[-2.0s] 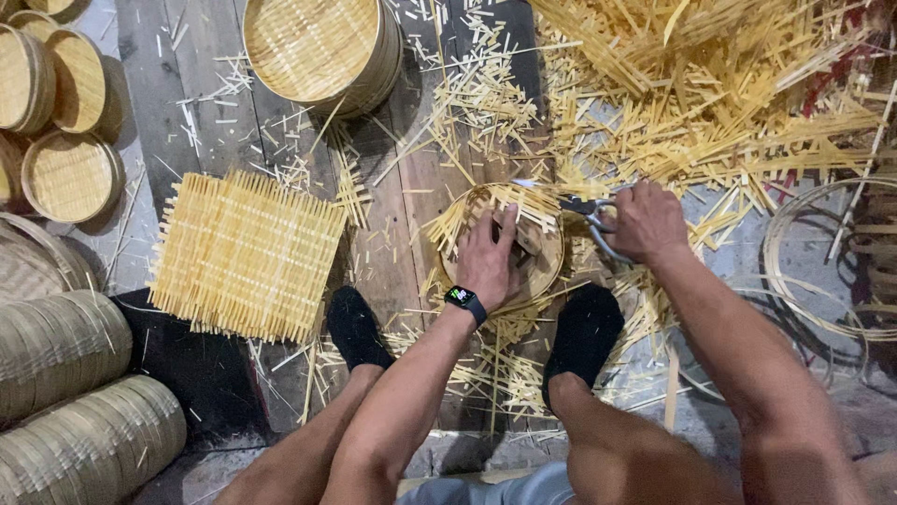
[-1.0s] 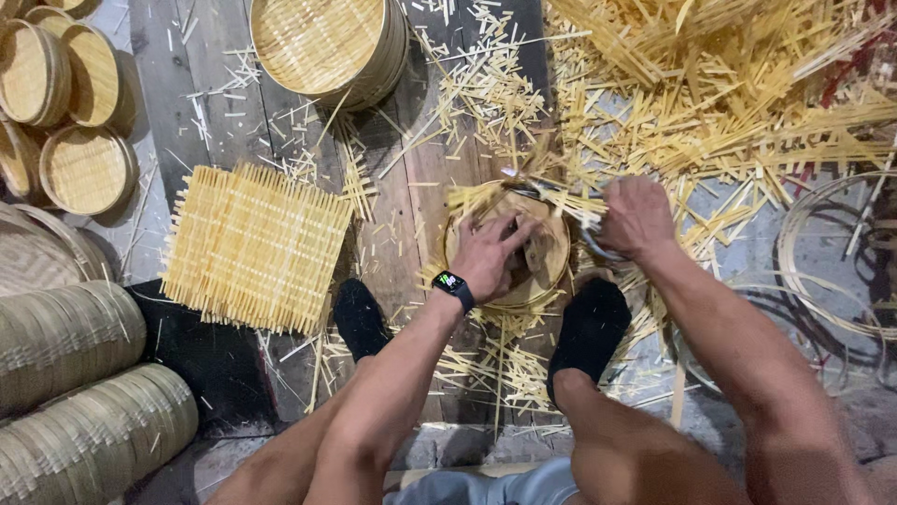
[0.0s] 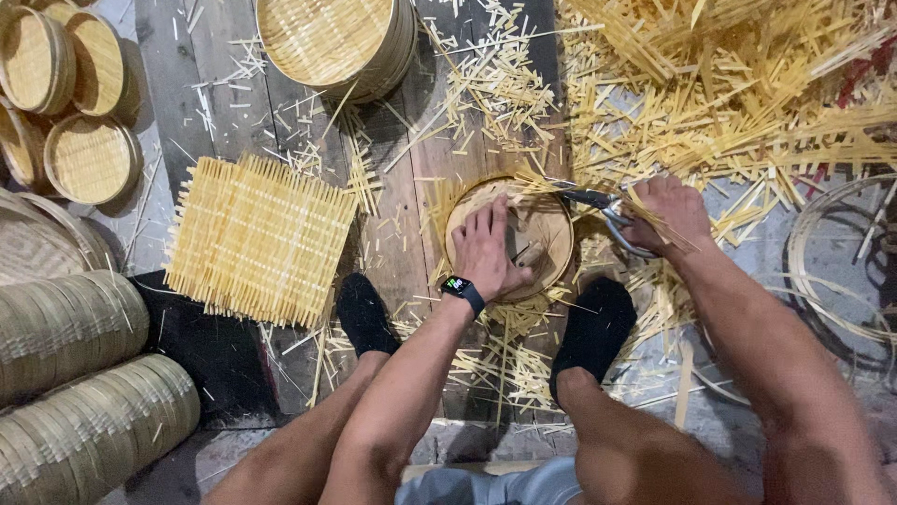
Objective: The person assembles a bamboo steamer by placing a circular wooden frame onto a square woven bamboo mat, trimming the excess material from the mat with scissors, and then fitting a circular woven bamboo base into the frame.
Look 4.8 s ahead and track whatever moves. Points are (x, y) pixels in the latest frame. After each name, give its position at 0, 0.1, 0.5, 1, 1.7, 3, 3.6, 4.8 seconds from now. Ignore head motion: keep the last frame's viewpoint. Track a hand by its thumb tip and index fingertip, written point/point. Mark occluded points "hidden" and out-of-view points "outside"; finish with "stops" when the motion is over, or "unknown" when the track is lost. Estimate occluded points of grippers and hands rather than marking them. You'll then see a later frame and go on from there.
large metal scissors: (604, 208) (592, 203) (577, 208) (581, 209) (582, 208) (822, 111) stops
round wooden mold with handle: (512, 238) (514, 241) (503, 237) (511, 239) (509, 240) (523, 240) (525, 223) (627, 184)
round woven bamboo tray: (509, 238) (512, 239) (502, 237) (511, 239) (508, 240) (523, 240) (525, 228) (610, 172)
left hand: (527, 274)/(496, 193) (526, 279)/(507, 193) (536, 257)/(518, 192) (515, 270)/(547, 221) (549, 265)/(515, 206) (477, 203)/(471, 204) (472, 244)/(481, 244) (587, 188)/(587, 148)
right hand: (614, 220)/(637, 200) (604, 218)/(626, 197) (605, 221)/(634, 209) (623, 211)/(632, 207) (612, 218)/(641, 200) (578, 239)/(586, 241) (577, 251)/(578, 260) (640, 195)/(607, 190)

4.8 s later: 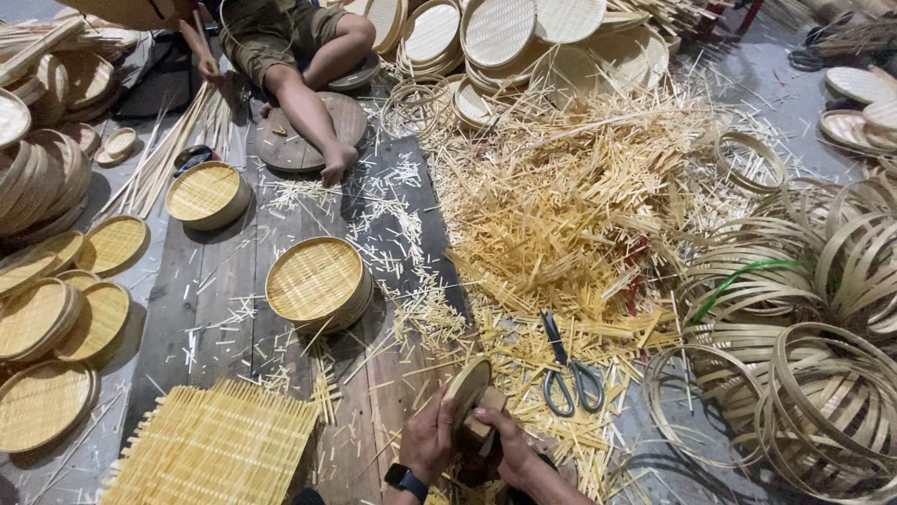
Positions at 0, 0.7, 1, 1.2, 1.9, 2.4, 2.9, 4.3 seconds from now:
round wooden mold with handle: (474, 407) (459, 412) (502, 438) (469, 427) (453, 441) stops
round woven bamboo tray: (461, 397) (325, 408) (362, 416) (400, 418) (415, 407) (425, 394) (346, 291) (292, 287)
left hand: (448, 404)/(445, 383) (256, 422)/(272, 419) (295, 417)/(309, 421) (338, 405)/(346, 408) (464, 447)/(459, 422) (433, 473)/(444, 440) (345, 357)/(353, 338) (300, 396)/(275, 365)
right hand: (482, 410)/(464, 415) (491, 410)/(477, 406) (532, 418)/(534, 409) (492, 423)/(499, 424) (506, 453)/(515, 459) (508, 451)/(517, 457) (509, 463)/(513, 465) (503, 456)/(508, 458)

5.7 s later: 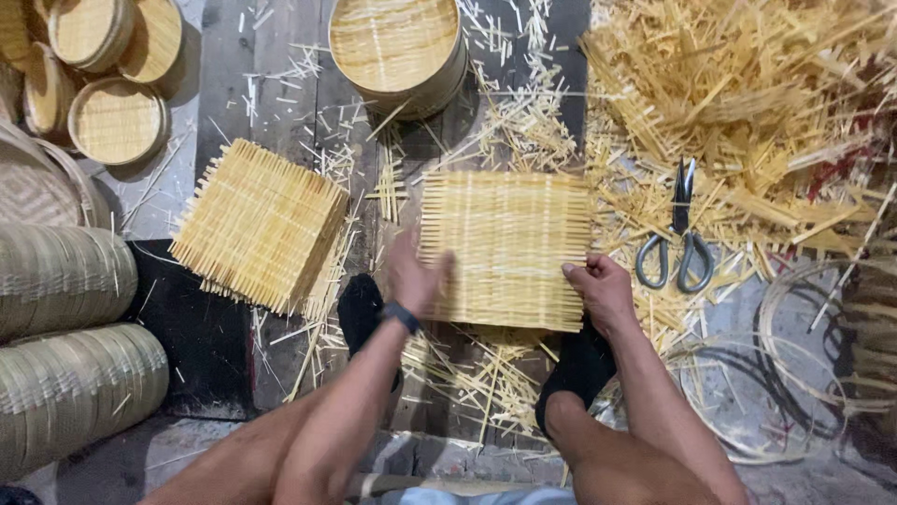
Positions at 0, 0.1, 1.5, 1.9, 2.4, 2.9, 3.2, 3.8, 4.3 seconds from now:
square woven bamboo mat: (505, 250) (503, 251) (520, 270) stops
thin bamboo hoop: (750, 396) (750, 396) (832, 403) outside outside (678, 415) (603, 469) (539, 256) (531, 325)
left hand: (452, 257)/(427, 243) (441, 248)/(415, 236) (385, 230)/(357, 215) (371, 228)/(347, 214) (456, 223)/(445, 199) (595, 276)/(607, 290) (541, 248)/(527, 333) (427, 213)/(454, 224) (486, 235)/(462, 264)
right hand: (568, 268)/(572, 261) (566, 270)/(569, 264) (788, 386)/(790, 358) outside outside (708, 360)/(758, 301) (545, 334)/(565, 331) (663, 218)/(622, 233) (602, 238)/(632, 281)

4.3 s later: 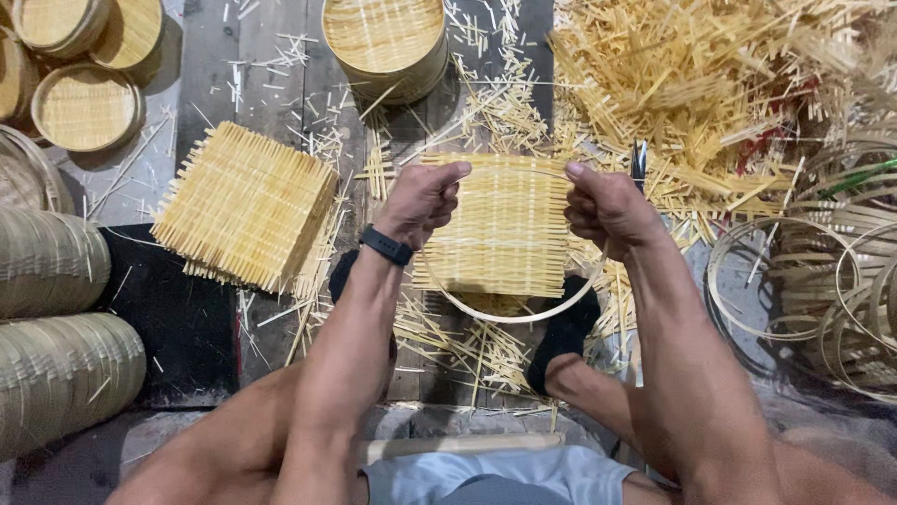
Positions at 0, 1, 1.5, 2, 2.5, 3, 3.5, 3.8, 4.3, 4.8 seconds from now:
large metal scissors: (638, 175) (638, 175) (638, 175) (638, 175) (638, 175) (638, 175) (638, 175) (638, 175) (638, 175) (603, 234)
square woven bamboo mat: (492, 226) (492, 226) (492, 226) (492, 226) (493, 202) (481, 210) (486, 215) (482, 223) (488, 200) (483, 202)
thin bamboo hoop: (513, 238) (480, 215) (485, 225) (478, 221) (487, 215) (480, 218) (484, 222) (478, 230) (483, 205) (477, 209)
left hand: (467, 165)/(445, 193) (421, 210)/(415, 205) (428, 220)/(422, 216) (422, 217)/(416, 213) (485, 162)/(487, 159) (481, 157)/(481, 163) (472, 159)/(457, 187) (466, 167)/(453, 187) (469, 241)/(477, 224) (504, 220)/(442, 177)
right hand: (570, 163)/(595, 201) (535, 209)/(542, 206) (539, 218)/(546, 213) (532, 211)/(540, 206) (452, 265)/(453, 226) (492, 156)/(498, 174) (506, 151)/(507, 182) (509, 161)/(513, 180) (635, 255)/(648, 259) (590, 260)/(593, 261)

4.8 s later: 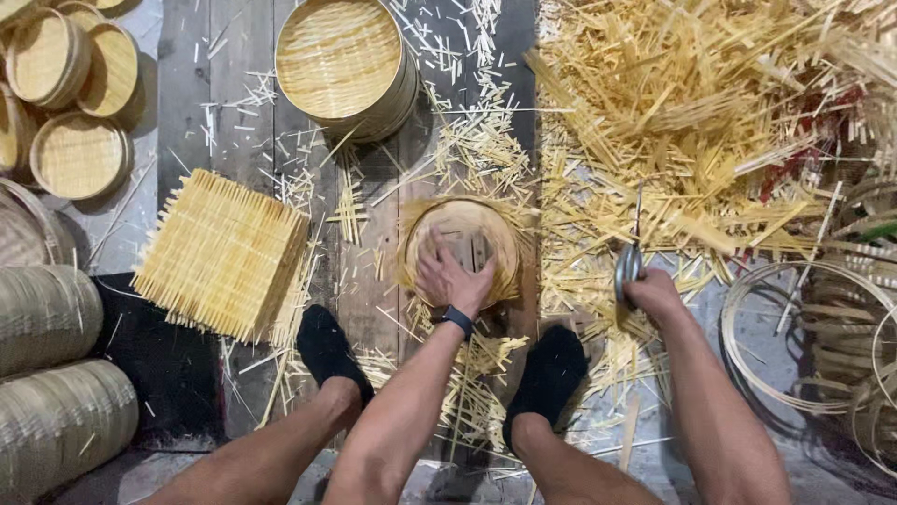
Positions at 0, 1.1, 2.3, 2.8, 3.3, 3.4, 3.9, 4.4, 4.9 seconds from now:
large metal scissors: (632, 257) (545, 269) (556, 258) (553, 260) (552, 259) (536, 258) (537, 258) (548, 268) (548, 261)
round wooden mold with handle: (465, 252) (470, 266) (476, 275) (470, 279) (472, 280) (471, 282) (471, 286) (466, 282) (463, 280)
square woven bamboo mat: (465, 252) (468, 269) (472, 277) (468, 281) (468, 281) (469, 284) (469, 286) (466, 282) (463, 280)
thin bamboo hoop: (465, 255) (470, 269) (475, 277) (470, 279) (471, 282) (471, 282) (471, 286) (466, 282) (463, 280)
left hand: (497, 265)/(423, 224) (509, 282)/(459, 232) (506, 255)/(457, 234) (506, 283)/(478, 250) (494, 308)/(491, 258) (492, 312)/(495, 264) (487, 323)/(498, 291) (493, 297)/(461, 239) (499, 278)/(449, 235)
right hand: (614, 291)/(621, 289) (552, 284)/(582, 274) (561, 271)/(591, 269) (573, 273)/(590, 271) (565, 278)/(588, 266) (570, 267)/(582, 258) (570, 266)/(580, 269) (563, 278)/(574, 274) (560, 272)/(582, 258)

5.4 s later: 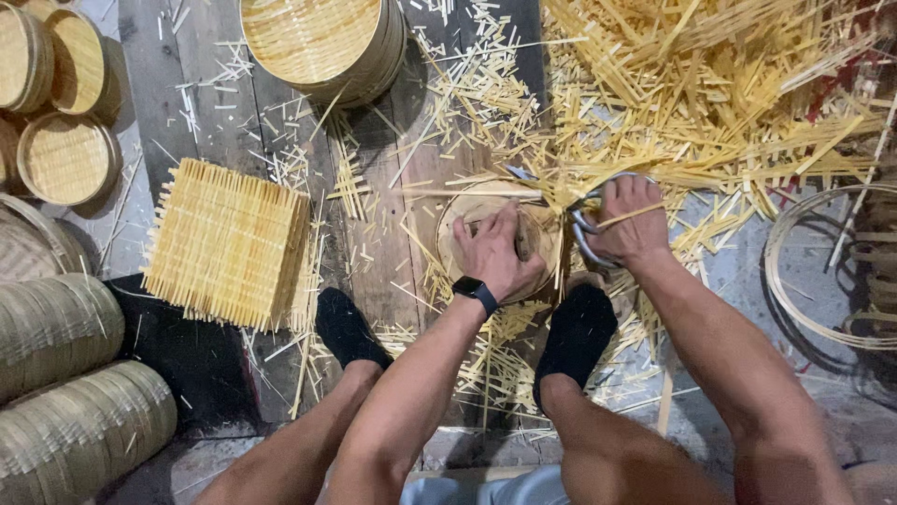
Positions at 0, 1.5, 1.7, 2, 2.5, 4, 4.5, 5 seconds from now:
large metal scissors: (572, 205) (669, 172) stops
round wooden mold with handle: (498, 241) (509, 255) (508, 254) (512, 258) (500, 231) (643, 250) (631, 247) (619, 237)
square woven bamboo mat: (498, 241) (509, 255) (508, 254) (512, 258) (500, 231) (448, 230) (379, 27) outside
thin bamboo hoop: (498, 241) (509, 255) (508, 254) (512, 258) (500, 231) (448, 230) (379, 27) outside
left hand: (539, 256)/(508, 196) (498, 189)/(488, 179) (449, 235)/(442, 243) (460, 247)/(451, 243) (480, 274)/(486, 278) (488, 238)/(476, 223) (379, 124)/(389, 113) (309, 78)/(323, 53)
right hand: (592, 218)/(620, 209) (575, 235)/(576, 241) (780, 130)/(751, 109) (568, 254)/(573, 255) (547, 258)/(548, 265) (677, 259)/(663, 230) (664, 252)/(649, 228) (652, 239)/(634, 221)

